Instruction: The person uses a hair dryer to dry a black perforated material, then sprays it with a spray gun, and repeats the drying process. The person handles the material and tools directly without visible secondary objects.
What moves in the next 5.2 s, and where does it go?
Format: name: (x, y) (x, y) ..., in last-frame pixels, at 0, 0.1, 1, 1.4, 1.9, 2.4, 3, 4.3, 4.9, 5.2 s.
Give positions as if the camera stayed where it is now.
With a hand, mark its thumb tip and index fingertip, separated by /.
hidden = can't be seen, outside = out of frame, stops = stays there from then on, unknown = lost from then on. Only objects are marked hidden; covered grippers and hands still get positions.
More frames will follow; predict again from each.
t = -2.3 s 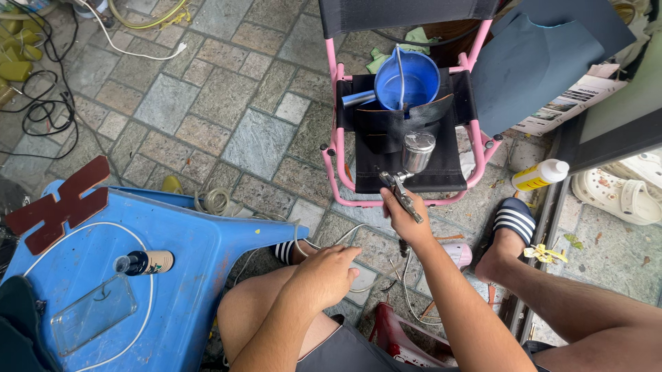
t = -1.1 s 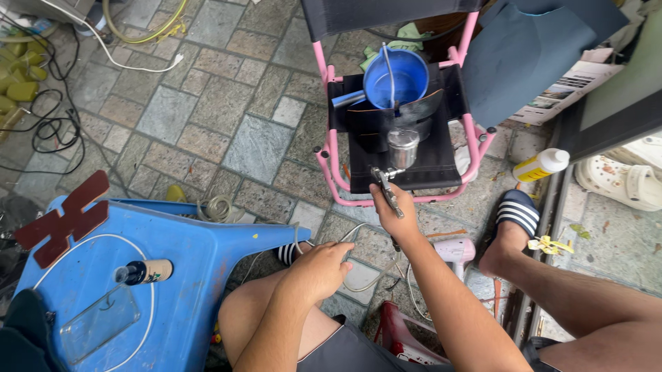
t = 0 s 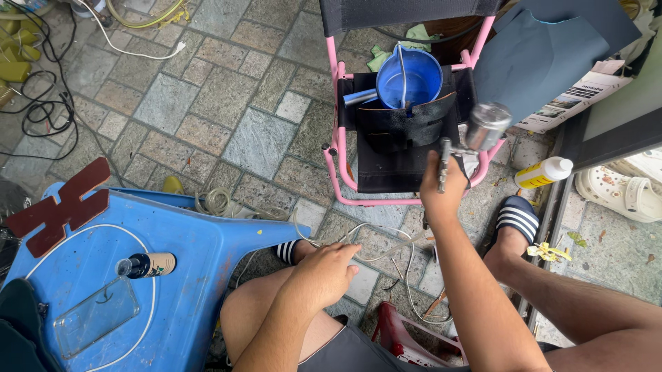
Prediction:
metal spray gun with cup: (469, 143) (448, 140) (451, 187) (372, 199) (339, 169) (341, 181) stops
pink hair dryer: (464, 256) (464, 256) (464, 256) (464, 256) (453, 250) (443, 239) (507, 195) (460, 136) (459, 134) (435, 144)
left hand: (356, 267)/(355, 246) (356, 266)/(355, 246) (399, 239)/(383, 216) (360, 201)/(356, 203) (326, 166)/(331, 160) (332, 178)/(336, 174) (331, 183)/(336, 173) (364, 267)/(364, 256) (353, 270)/(369, 261) (352, 272)/(370, 261)
right hand: (430, 153)/(431, 171) (413, 153)/(416, 173) (410, 209)/(422, 191) (363, 236)/(375, 203) (438, 266)/(466, 251) (436, 251)/(447, 251) (491, 243)/(506, 213) (434, 162)/(447, 153) (438, 163)/(447, 153) (423, 173)/(432, 158)

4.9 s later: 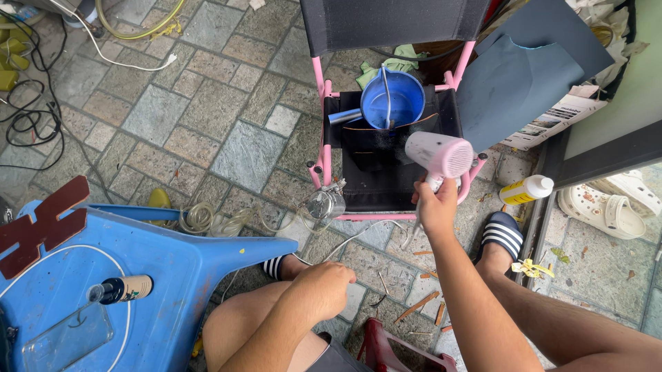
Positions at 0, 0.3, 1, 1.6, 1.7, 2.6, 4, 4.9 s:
pink hair dryer: (439, 157) (416, 167) (393, 169) (398, 166) (421, 161) (415, 171) (387, 180) (419, 175)
left hand: (335, 291)/(351, 281) (334, 292)/(353, 281) (330, 296)/(353, 283) (330, 298)/(352, 286) (329, 297)/(353, 285) (323, 286)/(341, 277) (324, 197)/(318, 187) (328, 242)/(320, 229)
right hand: (421, 182)/(430, 173) (406, 192)/(415, 177) (383, 189)/(394, 180) (386, 186)/(394, 173) (407, 180)/(417, 168) (400, 192)/(407, 182) (374, 194)/(375, 194) (400, 184)/(405, 179)

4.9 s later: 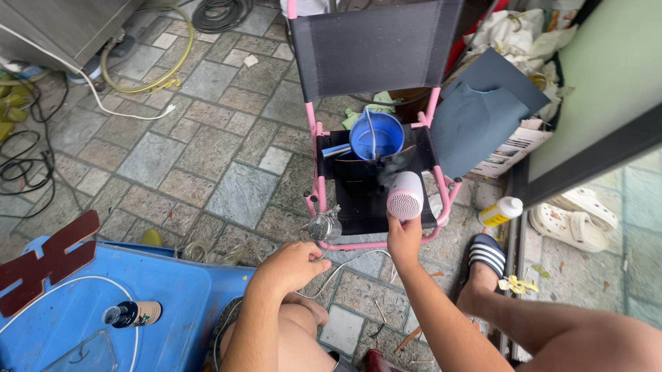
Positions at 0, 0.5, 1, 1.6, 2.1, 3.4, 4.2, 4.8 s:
metal spray gun with cup: (325, 226) (332, 219) (333, 213) (332, 215) stops
pink hair dryer: (405, 197) (409, 202) (393, 205) (421, 190) (372, 205) (424, 185) (379, 200) (385, 195)
left hand: (328, 264)/(319, 254) (334, 236)/(326, 227) (333, 218)/(327, 204) (336, 210)/(330, 201) (330, 212)/(325, 207) stops
right hand: (389, 210)/(394, 206) (393, 215)/(395, 209) (383, 222)/(383, 216) (407, 206)/(406, 205) (368, 224)/(366, 220) (406, 198)/(403, 198) (378, 219)/(375, 214) (382, 214)/(379, 210)

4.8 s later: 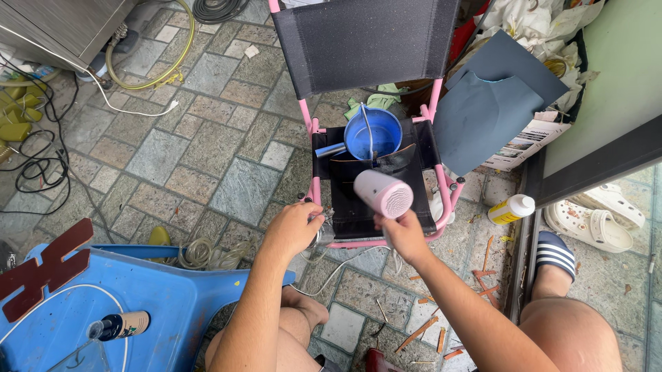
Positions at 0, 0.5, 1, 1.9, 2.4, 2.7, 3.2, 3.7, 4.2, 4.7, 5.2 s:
pink hair dryer: (384, 195) (415, 198) (387, 217) (446, 207) (452, 184) (428, 183) (397, 193) (419, 184) (404, 190) (387, 199) (410, 191)
right hand: (381, 216)/(377, 211) (397, 216)/(397, 211) (378, 237)/(376, 234) (428, 214)/(424, 214) (432, 198)/(431, 197) (411, 200)/(408, 201) (389, 212)/(384, 212) (406, 201)/(403, 201) (394, 209)/(398, 197) (379, 220)/(374, 219) (400, 209)/(406, 199)

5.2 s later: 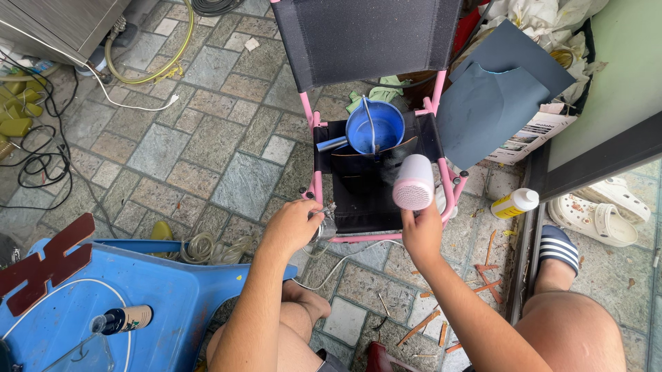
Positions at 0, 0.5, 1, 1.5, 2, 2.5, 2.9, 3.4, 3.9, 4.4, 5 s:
pink hair dryer: (414, 184) (370, 207) (407, 185) (373, 204) (396, 187) (392, 192) (404, 184) (415, 182) (399, 186) (415, 186) (449, 186)
black slotted leather piece: (375, 167) (375, 167) (375, 167) (375, 167) (375, 167) (375, 167) (375, 167) (375, 167) (375, 167) (375, 167) (392, 163)
left hand: (322, 214)/(320, 208) (320, 214)/(319, 209) (319, 215)/(318, 209) (320, 215)/(319, 209) (321, 216)/(319, 209) (320, 216)/(320, 210) (320, 215)/(320, 209) (320, 216)/(319, 209) (320, 216)/(320, 210) (327, 213)/(324, 204) (368, 176)/(370, 147)
right hand: (403, 203)/(410, 192) (369, 228)/(369, 222) (399, 205)/(405, 195) (373, 225)/(371, 216) (395, 207)/(402, 198) (385, 212)/(385, 207) (394, 204)/(396, 195) (403, 200)/(400, 199) (392, 209)/(393, 201) (401, 208)/(402, 202) (442, 206)/(435, 203)

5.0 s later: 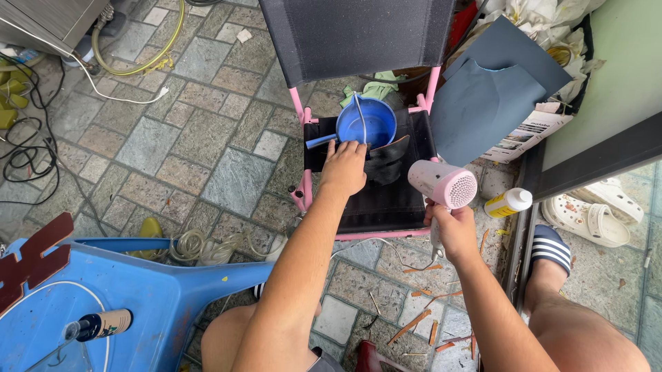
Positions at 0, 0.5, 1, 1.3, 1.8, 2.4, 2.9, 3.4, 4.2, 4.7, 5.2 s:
pink hair dryer: (442, 186) (440, 186) (447, 184) (452, 184) (459, 183) (471, 237) (447, 251) (440, 251) (431, 288) (456, 277) (455, 259)
black slotted leather piece: (383, 162) (384, 162) (384, 169) (386, 168) (383, 169) (406, 194) (385, 253) (380, 248) (380, 233) stops
left hand: (359, 174)/(362, 144) (360, 175)/(365, 149) (374, 183)/(370, 161) (378, 189)/(369, 163) (384, 190)/(371, 187) (377, 143)/(418, 179) (355, 203)/(399, 228) (357, 203)/(396, 227) (335, 188)/(390, 200) (332, 184)/(386, 195) (348, 190)/(392, 205)
right hand: (434, 206)/(427, 203) (433, 207)/(427, 203) (439, 205)/(432, 201) (443, 203)/(435, 199) (451, 206)/(444, 200) (486, 266)/(483, 259) (457, 279)/(454, 260) (453, 278)/(453, 266) (449, 307)/(437, 277) (475, 293)/(465, 270) (470, 284)/(468, 272)

